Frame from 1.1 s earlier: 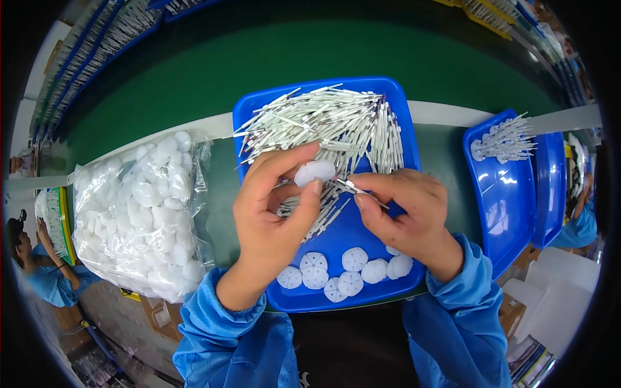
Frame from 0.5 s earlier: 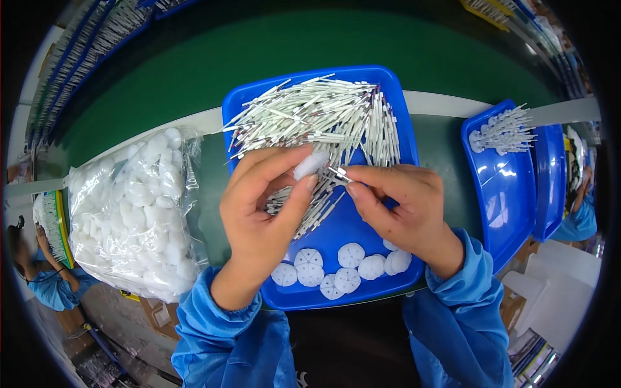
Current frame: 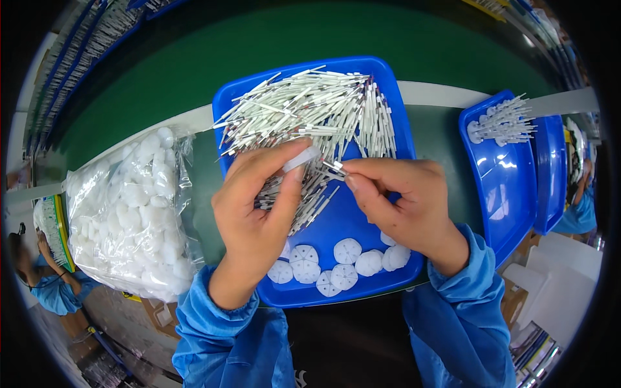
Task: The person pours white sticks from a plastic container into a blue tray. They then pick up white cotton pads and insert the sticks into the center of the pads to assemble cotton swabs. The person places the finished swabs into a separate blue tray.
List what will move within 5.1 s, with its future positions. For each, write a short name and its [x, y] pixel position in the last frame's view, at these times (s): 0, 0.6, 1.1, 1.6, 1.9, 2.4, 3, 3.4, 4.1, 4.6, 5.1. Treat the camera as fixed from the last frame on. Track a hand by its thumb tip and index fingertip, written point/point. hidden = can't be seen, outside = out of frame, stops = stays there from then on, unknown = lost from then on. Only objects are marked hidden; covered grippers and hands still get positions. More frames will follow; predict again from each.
white round slotted pad: [302, 159] [310, 166] [314, 173] [320, 175] [328, 183] [341, 193] [337, 190] [340, 193] [290, 177] [306, 170] [304, 168]
thin white stick: [344, 174] [340, 171] [338, 166] [344, 173] hidden hidden hidden hidden [318, 207] [332, 207] [338, 194]
thin white stick: hidden hidden hidden hidden hidden hidden hidden hidden hidden [357, 179] [345, 181]
left hand: [297, 171]/[299, 142] [310, 178]/[308, 149] [314, 186]/[310, 157] [328, 200]/[313, 157] [329, 202]/[327, 162] [333, 211]/[341, 171] [333, 209]/[340, 170] [332, 209]/[339, 172] [295, 190]/[298, 157] [310, 182]/[306, 140] [300, 179]/[299, 146]
right hand: [346, 185]/[344, 171] [337, 184]/[345, 173] [342, 180]/[351, 168] [347, 190]/[352, 171] [350, 191]/[347, 156] [357, 189]/[355, 176] [349, 205]/[348, 173] [355, 205]/[350, 173] [358, 185]/[345, 172] [357, 194]/[361, 171] [349, 193]/[346, 177]

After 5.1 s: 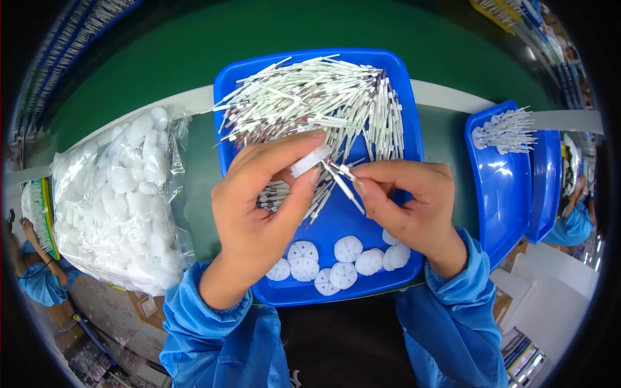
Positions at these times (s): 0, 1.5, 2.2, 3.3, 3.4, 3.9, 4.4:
white round slotted pad: [310, 160] [340, 184] [336, 187] [304, 154] [301, 151] [308, 158] [325, 174]
thin white stick: [345, 189] hidden hidden [318, 203] [319, 199] [325, 197] hidden
thin white stick: [351, 177] hidden hidden [335, 197] [338, 191] [338, 188] [345, 201]
thin white stick: hidden hidden hidden [349, 179] [351, 177] [342, 168] [340, 163]
left hand: [305, 171]/[308, 135] [333, 199]/[352, 160] [343, 213]/[358, 180] [301, 168]/[301, 132] [298, 168]/[297, 131] [303, 172]/[313, 141] [316, 190]/[325, 153]
right hand: [355, 189]/[353, 172] [348, 191]/[352, 155] [378, 180]/[379, 175] [353, 190]/[344, 167] [354, 190]/[345, 166] [347, 181]/[344, 164] [341, 174]/[351, 167]

